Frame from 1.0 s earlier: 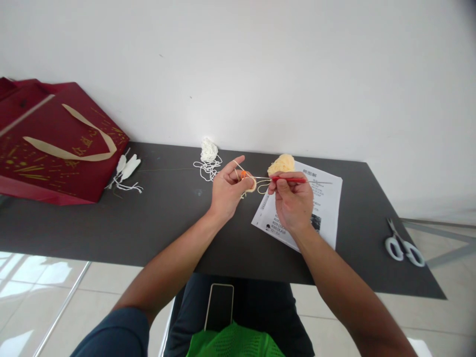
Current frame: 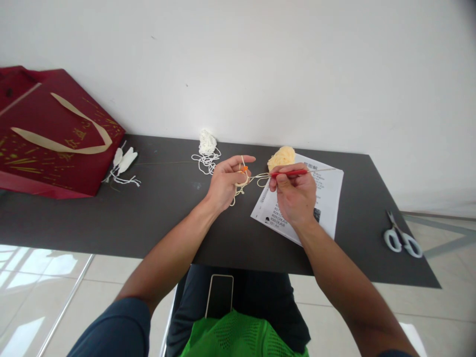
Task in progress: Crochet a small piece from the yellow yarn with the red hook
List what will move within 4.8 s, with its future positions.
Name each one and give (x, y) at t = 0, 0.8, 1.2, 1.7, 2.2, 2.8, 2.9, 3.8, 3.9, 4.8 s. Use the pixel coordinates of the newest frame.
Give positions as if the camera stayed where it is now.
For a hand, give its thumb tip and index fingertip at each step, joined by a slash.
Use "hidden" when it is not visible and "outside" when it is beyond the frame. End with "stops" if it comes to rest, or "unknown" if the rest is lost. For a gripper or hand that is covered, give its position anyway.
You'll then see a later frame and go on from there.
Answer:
red crochet hook: (289, 173) (275, 173) (274, 176) (279, 174) (279, 174) (277, 176) (276, 176) (283, 176) (285, 176) (286, 180)
small yellow crochet piece with orange stitch marker: (244, 178) (252, 175) (254, 178) (260, 178) (260, 178) (257, 176) (256, 177) (252, 179) (252, 179) (249, 176)
left hand: (250, 179)/(254, 161) (259, 172)/(246, 145) (259, 175)/(250, 153) (260, 175)/(254, 157) (258, 172)/(254, 159) (263, 178)/(254, 159) (261, 178)/(252, 159) (254, 175)/(247, 158) (253, 175)/(247, 158) (250, 172)/(243, 155)
right hand: (278, 173)/(283, 173) (270, 171)/(270, 170) (260, 178)/(267, 174) (266, 173)/(271, 173) (266, 174)/(271, 174) (263, 176)/(271, 175) (263, 177)/(270, 175) (275, 171)/(277, 175) (276, 172)/(279, 176) (273, 176)/(276, 177)

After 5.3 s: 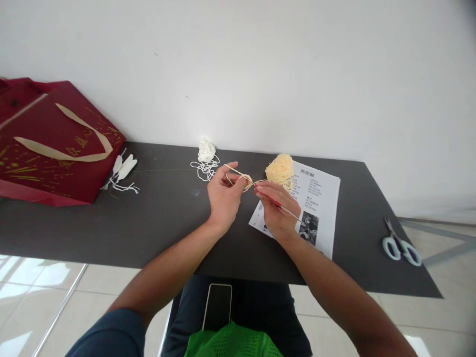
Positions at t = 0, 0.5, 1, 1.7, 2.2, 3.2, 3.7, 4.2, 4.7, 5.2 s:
red crochet hook: (275, 202) (272, 200) (285, 184) (289, 180) (283, 179) (287, 180) (278, 178) (276, 180) (274, 188) (272, 188)
left hand: (247, 176)/(238, 164) (248, 176)/(238, 160) (257, 181)/(241, 158) (250, 181)/(242, 154) (252, 180)/(246, 160) (252, 179)/(245, 160) (253, 180)/(246, 159) (254, 181)/(240, 153) (253, 177)/(237, 153) (254, 177)/(236, 154)
right hand: (257, 194)/(258, 190) (255, 195)/(256, 188) (272, 182)/(277, 181) (278, 178)/(284, 179) (277, 174)/(278, 179) (279, 176)/(283, 180) (274, 174)/(272, 177) (271, 176)/(270, 178) (263, 185)/(263, 179) (262, 186)/(261, 179)

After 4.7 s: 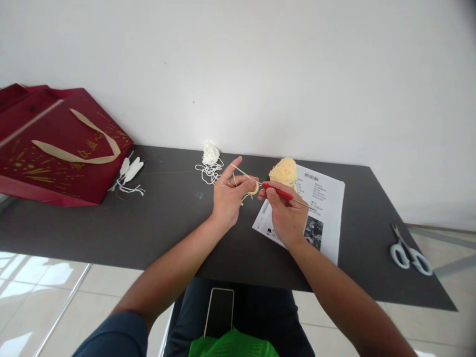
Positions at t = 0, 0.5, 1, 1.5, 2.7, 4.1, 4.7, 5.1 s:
red crochet hook: (278, 192) (277, 192) (280, 185) (291, 181) (289, 183) (276, 186) (289, 189) (290, 190)
left hand: (258, 180)/(242, 157) (259, 181)/(240, 157) (259, 180)/(243, 161) (259, 183)/(243, 160) (255, 189)/(256, 170) (258, 187)/(247, 161) stops
right hand: (267, 189)/(268, 183) (266, 190)/(266, 183) (272, 184)/(272, 181) (282, 180)/(286, 181) (283, 181)/(286, 182) (272, 183)/(272, 185) (279, 187)/(284, 188) (278, 188)/(284, 187)

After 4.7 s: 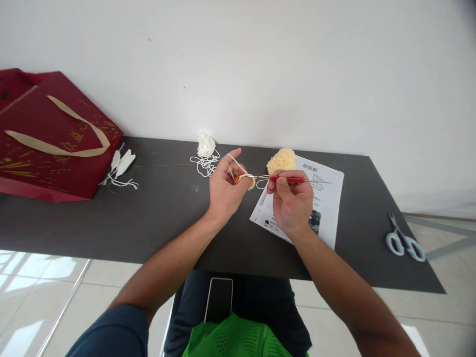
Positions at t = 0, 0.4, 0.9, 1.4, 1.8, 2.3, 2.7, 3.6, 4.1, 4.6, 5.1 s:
red crochet hook: (288, 179) (288, 181) (281, 195) (274, 200) (279, 182) (286, 184) (288, 180) (285, 174) (281, 173) (286, 173) (288, 174)
right hand: (277, 177)/(282, 178) (276, 179)/(282, 178) (267, 190)/(267, 187) (258, 192)/(258, 185) (267, 180)/(269, 175) (271, 182)/(275, 181) (274, 177)/(278, 178) (278, 170)/(282, 172) (276, 168)/(278, 173) (278, 171)/(283, 173) (278, 172)/(284, 173)

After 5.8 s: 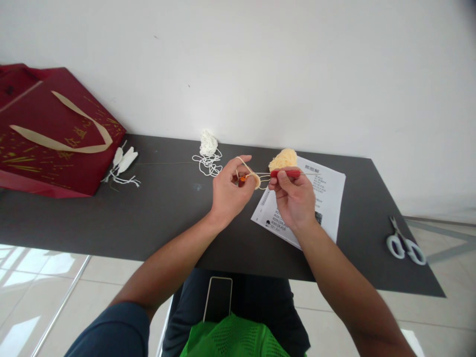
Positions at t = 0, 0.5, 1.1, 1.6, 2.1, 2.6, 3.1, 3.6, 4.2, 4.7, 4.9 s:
red crochet hook: (285, 174) (280, 174) (281, 179) (276, 193) (285, 174) (292, 173) (291, 174) (290, 176) (284, 175) (276, 175) (276, 176)
small yellow crochet piece with orange stitch marker: (255, 180) (253, 178) (253, 179) (251, 177) (256, 179) (252, 180) (248, 181) (244, 185) (250, 181) stops
left hand: (254, 178)/(251, 158) (257, 171)/(247, 153) (256, 172)/(243, 146) (255, 168)/(244, 152) (260, 174)/(245, 152) (255, 174)/(244, 151) (252, 180)/(252, 157) (249, 185)/(256, 167) (258, 180)/(258, 172) (257, 177)/(248, 149) (257, 177)/(250, 152)
right hand: (279, 170)/(281, 173) (276, 168)/(278, 173) (272, 176)/(274, 173) (260, 188)/(261, 179) (277, 171)/(278, 171) (281, 172)/(287, 172) (280, 174)/(287, 174) (282, 176)/(287, 176) (281, 171)/(283, 173) (271, 173)/(271, 174) (273, 172)/(273, 174)

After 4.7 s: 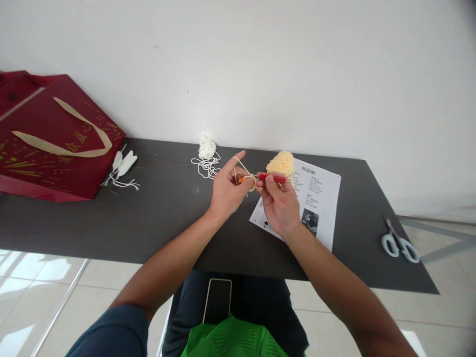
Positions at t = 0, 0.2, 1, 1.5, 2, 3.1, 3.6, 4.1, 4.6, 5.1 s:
red crochet hook: (272, 178) (273, 178) (286, 181) (284, 188) (271, 206) (287, 184) (290, 180) (281, 176) (277, 176) (271, 198)
left hand: (254, 179)/(245, 152) (254, 179)/(247, 155) (251, 179)/(245, 158) (249, 178)/(242, 160) (245, 174)/(237, 160) (251, 178)/(242, 155) (249, 180)/(249, 157) (254, 179)/(253, 164) (253, 177)/(247, 154) (254, 173)/(243, 153)
right hand: (268, 175)/(268, 176) (269, 175)/(269, 176) (276, 179)/(281, 179) (271, 185)/(278, 183) (259, 198)/(256, 193) (273, 183)/(279, 181) (277, 179)/(284, 179) (276, 172)/(277, 174) (272, 174)/(273, 174) (259, 193)/(259, 185)

